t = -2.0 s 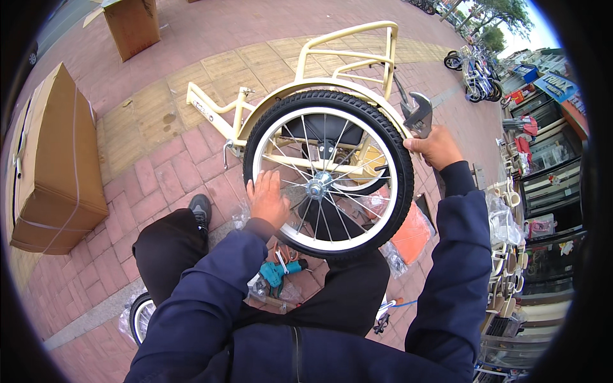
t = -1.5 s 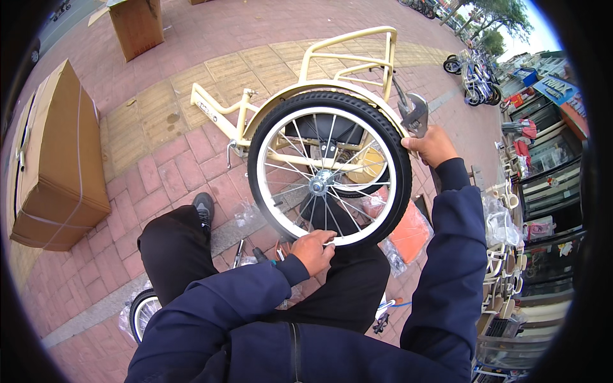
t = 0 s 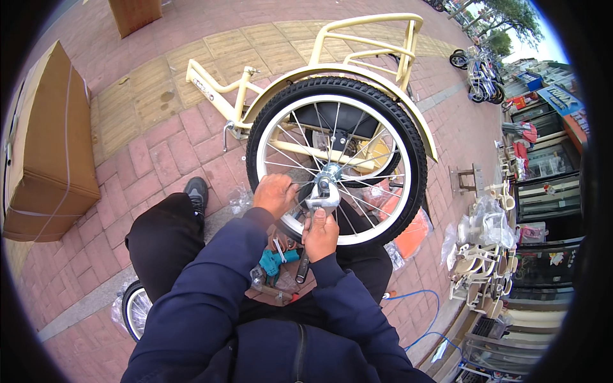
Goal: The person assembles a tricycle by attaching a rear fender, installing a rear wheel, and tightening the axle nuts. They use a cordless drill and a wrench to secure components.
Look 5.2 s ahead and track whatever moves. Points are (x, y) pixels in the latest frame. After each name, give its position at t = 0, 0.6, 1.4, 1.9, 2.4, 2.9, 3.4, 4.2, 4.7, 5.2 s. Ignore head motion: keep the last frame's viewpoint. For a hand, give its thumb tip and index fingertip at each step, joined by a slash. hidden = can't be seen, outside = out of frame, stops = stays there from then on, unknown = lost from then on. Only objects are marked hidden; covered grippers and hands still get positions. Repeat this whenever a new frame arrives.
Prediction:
cream tricycle frame: (330, 105) (330, 105) (330, 105) (333, 95) (337, 103) (331, 130) (331, 152) (335, 165) (331, 140) (292, 113)
spoked wheel with black tire: (333, 167) (334, 167) (333, 171) (339, 158) (338, 176) (314, 219) (303, 250) (286, 259) (285, 236) (242, 193)
large adjustable wrench: (315, 228) (302, 221) (335, 227) (433, 111) (438, 136) (415, 210) (389, 267) (456, 165) (442, 111) (393, 81)
left hand: (295, 187)/(287, 189) (294, 184)/(287, 188) (297, 192)/(291, 201) (350, 240)/(351, 236) (274, 89)/(261, 79) (310, 112)/(281, 83) (299, 128)/(293, 108) (299, 185)/(313, 168) (306, 118)/(296, 116) (242, 90)/(222, 99)
right hand: (320, 207)/(308, 216) (311, 203)/(298, 206) (316, 216)/(324, 207) (416, 113)/(423, 119) (416, 143)/(422, 141) (394, 205)/(399, 195) (368, 247)/(377, 246) (456, 104)/(445, 119) (431, 52)/(431, 63) (377, 30)/(380, 47)

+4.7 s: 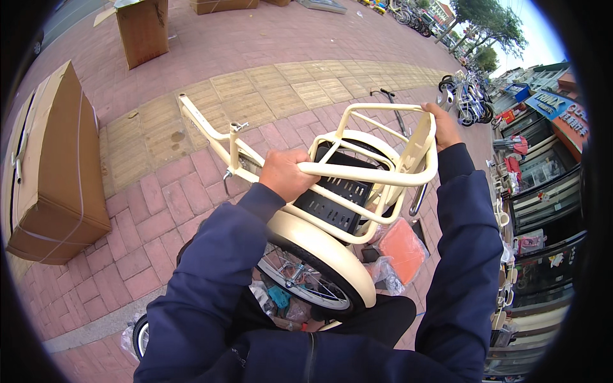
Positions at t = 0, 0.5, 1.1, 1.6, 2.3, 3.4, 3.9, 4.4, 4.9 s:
cream tricycle frame: (335, 187) (300, 162) (288, 168) (252, 146) (230, 140) (293, 146) stops
spoked wheel with black tire: (302, 273) (262, 239) (259, 247) (227, 238) (213, 242) (252, 218) stops
large adjustable wrench: (431, 158) (393, 142) (312, 272) (286, 304) stops
orange 'baby' cushion in plastic bag: (371, 222) (371, 222) (371, 222) (371, 222) (373, 220) (412, 227) (396, 320) (383, 255) (362, 269)
left hand: (318, 173)/(308, 170) (259, 144)/(241, 152) (291, 152)/(274, 142) (187, 113)/(182, 122) (130, 110)/(146, 110) (354, 227)/(348, 196) (375, 274)/(381, 267) (353, 208)/(357, 204) (352, 232)/(353, 231)
right hand: (422, 103)/(422, 112) (377, 90)/(378, 104) (307, 268)/(306, 275) (351, 252)/(357, 256) (353, 233)/(366, 230) (469, 208)/(464, 204) (493, 214)/(488, 211) (417, 264)/(405, 222) (355, 238)/(353, 228)

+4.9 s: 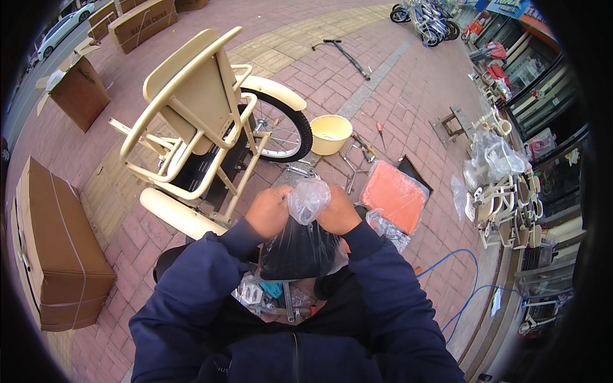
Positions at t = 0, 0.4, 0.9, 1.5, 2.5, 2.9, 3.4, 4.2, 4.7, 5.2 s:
orange 'baby' cushion in plastic bag: (302, 244) (304, 238) (326, 204) (304, 181) (319, 200) (310, 194) (327, 168) (321, 179) (285, 166) (198, 113)
left hand: (298, 200)/(301, 199) (305, 206)/(303, 202) (302, 192)/(301, 215) (296, 191)/(300, 181) (305, 190)/(321, 213) (305, 205)/(313, 197) (305, 204)/(310, 173) (255, 170)/(277, 155) (251, 175)/(263, 145) (151, 170)/(209, 104)
right hand: (305, 206)/(300, 196) (320, 189)/(318, 184) (371, 173)/(374, 181) (325, 183)/(335, 191) (346, 171)/(350, 181) (319, 185)/(328, 195) (348, 169)/(336, 161) (371, 189)/(352, 161) (393, 174)/(343, 153) (317, 152)/(296, 116)

